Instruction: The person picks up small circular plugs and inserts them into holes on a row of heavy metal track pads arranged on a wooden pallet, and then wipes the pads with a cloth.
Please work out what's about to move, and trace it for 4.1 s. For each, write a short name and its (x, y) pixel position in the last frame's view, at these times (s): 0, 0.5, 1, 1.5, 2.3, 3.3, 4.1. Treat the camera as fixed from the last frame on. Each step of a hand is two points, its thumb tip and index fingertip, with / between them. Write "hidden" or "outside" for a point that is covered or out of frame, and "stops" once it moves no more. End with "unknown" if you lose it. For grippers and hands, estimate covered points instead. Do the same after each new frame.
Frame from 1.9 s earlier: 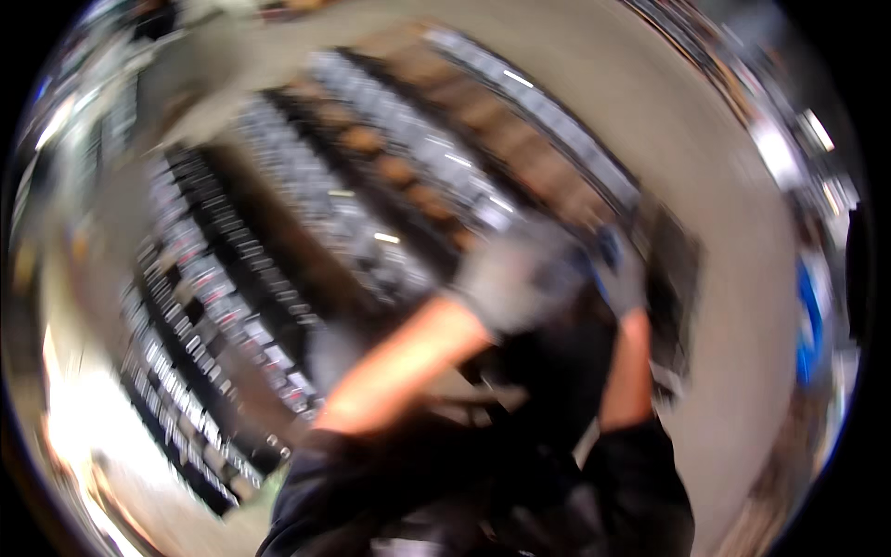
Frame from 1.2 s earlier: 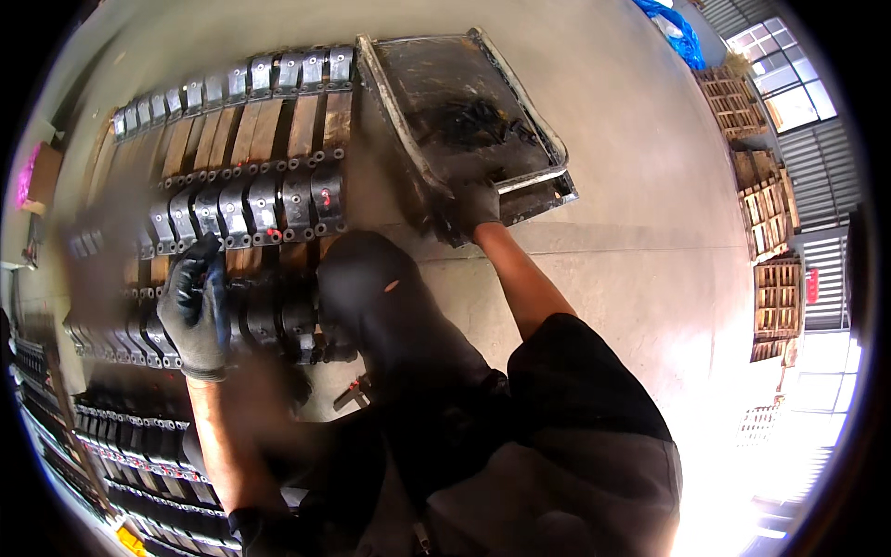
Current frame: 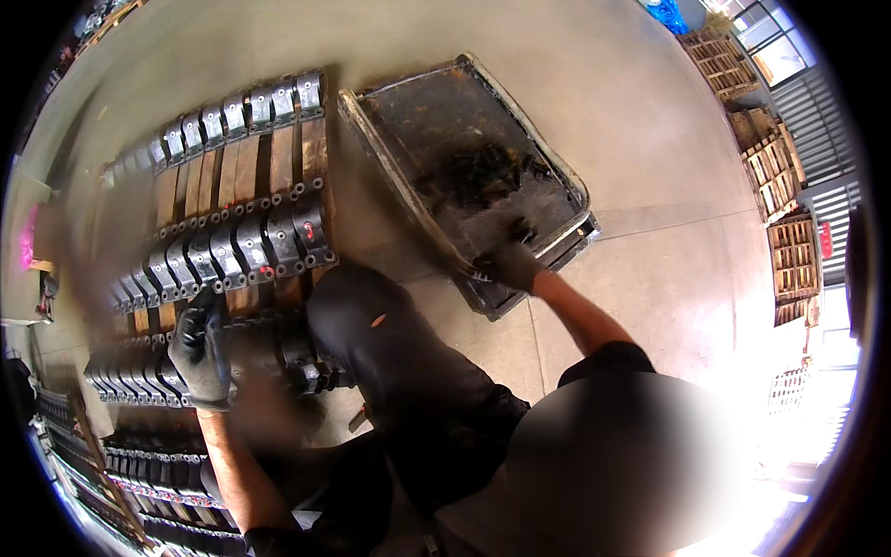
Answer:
handful of dark bolts: (194, 329) (200, 297) (211, 297) (211, 301) (200, 300) (163, 298) (154, 353)
left hand: (211, 315)/(210, 295) (211, 290)/(200, 273) (224, 295)/(216, 284) (223, 294)/(215, 286) (206, 300)/(201, 287) (149, 305)/(147, 285) (110, 360)/(120, 326)
right hand: (481, 273)/(477, 260) (465, 181)/(461, 151) (474, 171)/(474, 154) (467, 177)/(466, 166) (438, 163)/(433, 148) (178, 327)/(154, 289) (133, 368)/(105, 357)

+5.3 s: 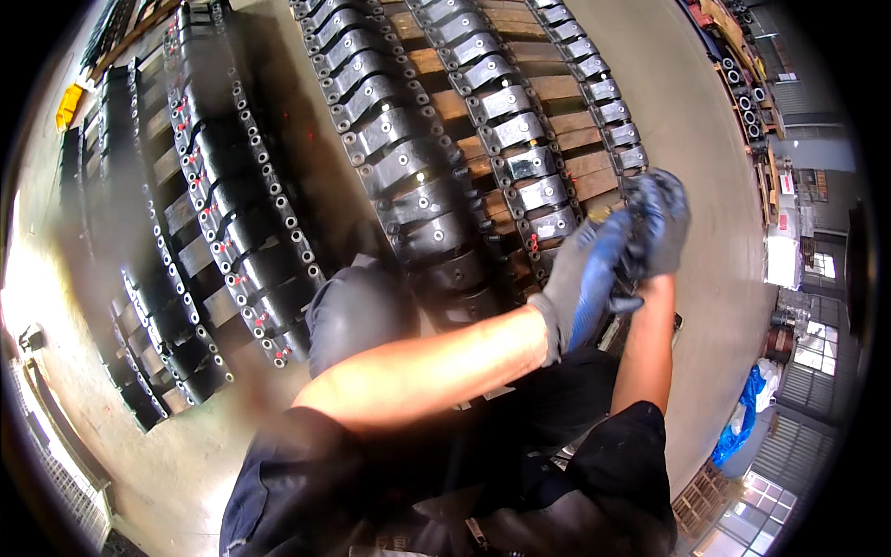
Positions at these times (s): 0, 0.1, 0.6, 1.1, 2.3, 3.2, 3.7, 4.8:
handful of dark bolts: (631, 272) (641, 291) hidden hidden hidden hidden hidden hidden
brass-headed bolt: (600, 214) (621, 233) (607, 185) (603, 156) (596, 144) (503, 127) (478, 157) (475, 164)
left hand: (618, 209)/(637, 238) (642, 227)/(657, 262) (623, 184)/(636, 189) (614, 145)/(632, 161) (600, 166)/(594, 155) (596, 149)/(589, 151) (600, 146)/(596, 153) (590, 166)/(595, 165)
right hand: (645, 180)/(650, 169) (603, 171)/(606, 160) (458, 123)/(463, 114) (446, 132)/(451, 126) (606, 164)/(586, 125) (502, 123)/(505, 122) (476, 154)/(484, 152) (485, 162)/(493, 154)

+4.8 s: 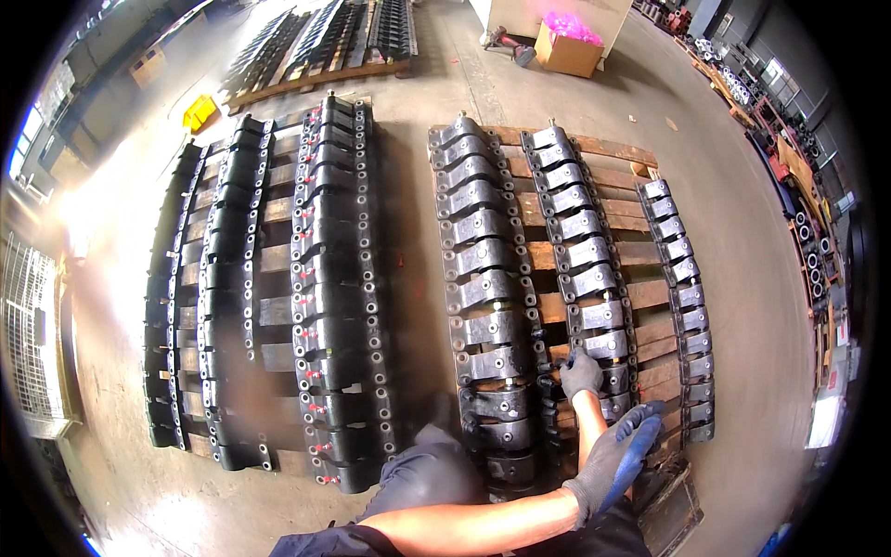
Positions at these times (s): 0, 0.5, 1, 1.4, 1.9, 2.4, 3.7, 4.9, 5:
brass-headed bolt: (555, 365) (554, 367) hidden hidden hidden (551, 343) (542, 338) hidden hidden
right hand: (565, 365)/(574, 358) (562, 366)/(570, 358) (557, 375)/(566, 360) (560, 370)/(571, 356) (566, 363)/(572, 359) (559, 344)/(564, 340) (543, 344)/(551, 343) stops

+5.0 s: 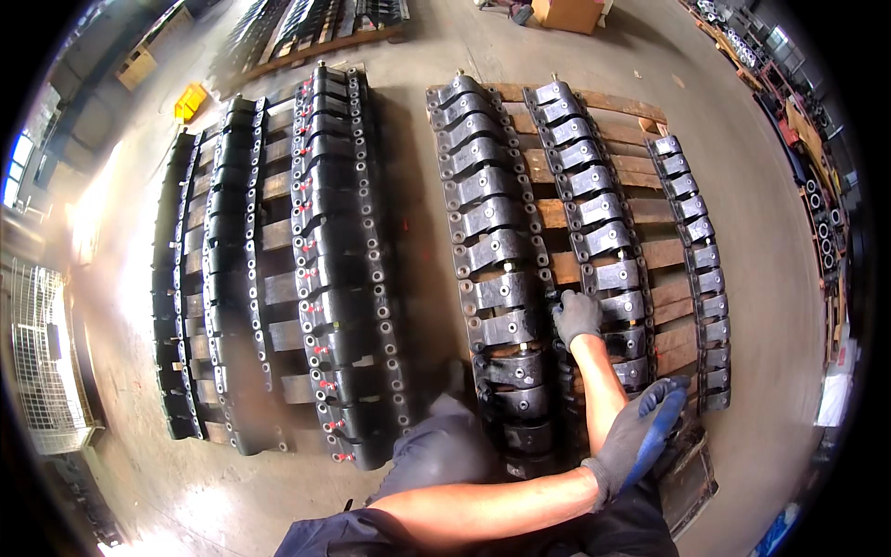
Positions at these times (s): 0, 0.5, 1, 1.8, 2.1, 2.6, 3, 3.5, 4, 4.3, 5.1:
handful of dark bolts: hidden hidden hidden (668, 416) (667, 440) (665, 437) (659, 441) (654, 441) (654, 432) (663, 441) hidden
left hand: (679, 396)/(683, 387) (677, 394)/(683, 384) (673, 379)/(682, 371) (672, 374)/(688, 389) (683, 399)/(691, 404) (678, 407)/(688, 409) (677, 411)/(683, 415) (671, 411)/(678, 422) (658, 388)/(676, 410) (667, 400)/(683, 422) (682, 438)/(682, 442)
right hand: (557, 307)/(568, 303) (552, 320)/(568, 310) (573, 317)/(597, 295) (660, 438)/(666, 414) (678, 444)/(682, 421) (689, 445)/(696, 423) (681, 445)/(693, 422) (668, 447)/(680, 424) (682, 441)/(693, 424) (671, 452)/(688, 435) (655, 456)/(667, 438)

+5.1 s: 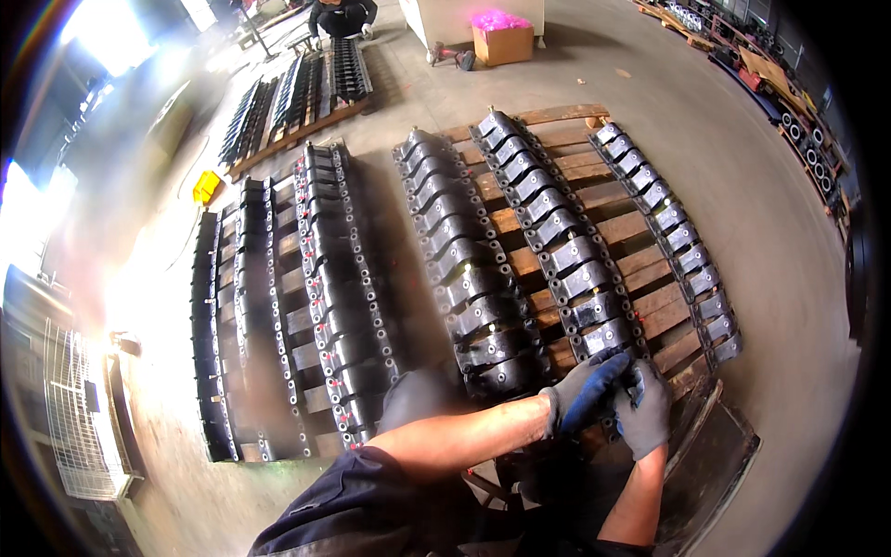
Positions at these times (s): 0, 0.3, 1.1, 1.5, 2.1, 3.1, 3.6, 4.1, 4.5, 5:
dark bolt: hidden hidden hidden (444, 301) (434, 305) (403, 301) stops
left hand: (630, 355)/(642, 365) (629, 367)/(639, 358) (609, 314)/(619, 315) (560, 254)/(577, 252) (549, 251)/(571, 256) (529, 252)/(543, 246) (541, 254)/(554, 248) (571, 265)/(572, 254) (577, 274)/(534, 220) (589, 290)/(567, 237)
right hand: (623, 389)/(629, 369) (631, 381)/(637, 364) (623, 343)/(623, 331) (455, 306)/(461, 299) (451, 309)/(453, 300) (510, 288)/(512, 278) (597, 282)/(594, 266) (597, 292)/(597, 275) (583, 271)/(586, 261) (458, 312)/(465, 305)

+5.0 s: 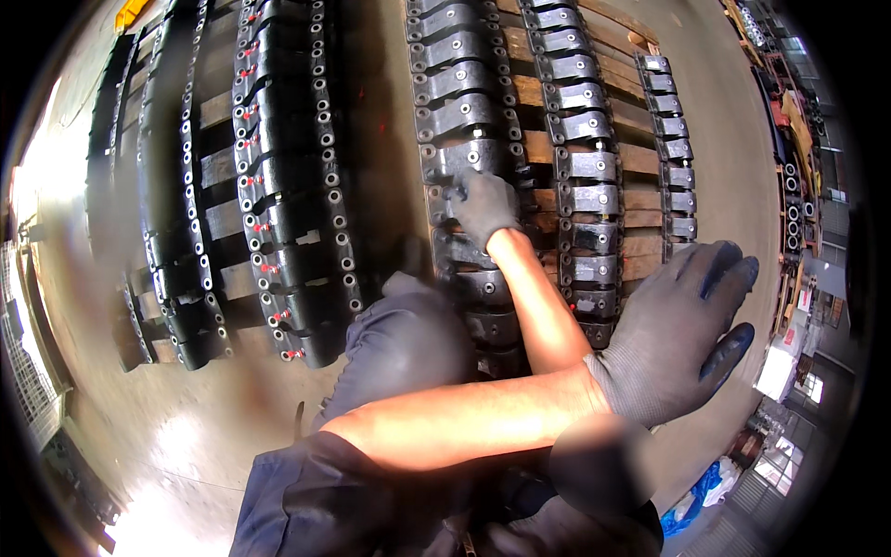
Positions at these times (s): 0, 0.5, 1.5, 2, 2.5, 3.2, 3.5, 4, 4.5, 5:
left hand: (735, 333)/(744, 259) (733, 339)/(740, 276) (724, 336)/(731, 274) (717, 333)/(728, 278) (710, 323)/(714, 265) (681, 323)/(662, 316) (651, 265)/(651, 254) (658, 256)/(662, 233) (657, 291)/(664, 270) (566, 296)/(599, 254)
right hand: (453, 191)/(462, 182) (435, 190)/(446, 183) (430, 193)/(442, 186) (454, 186)/(467, 178) (559, 273)/(570, 253) (549, 356)/(562, 333) (536, 336)/(541, 307) (638, 410)/(654, 393) (561, 470)/(564, 468) (566, 438)/(567, 439)

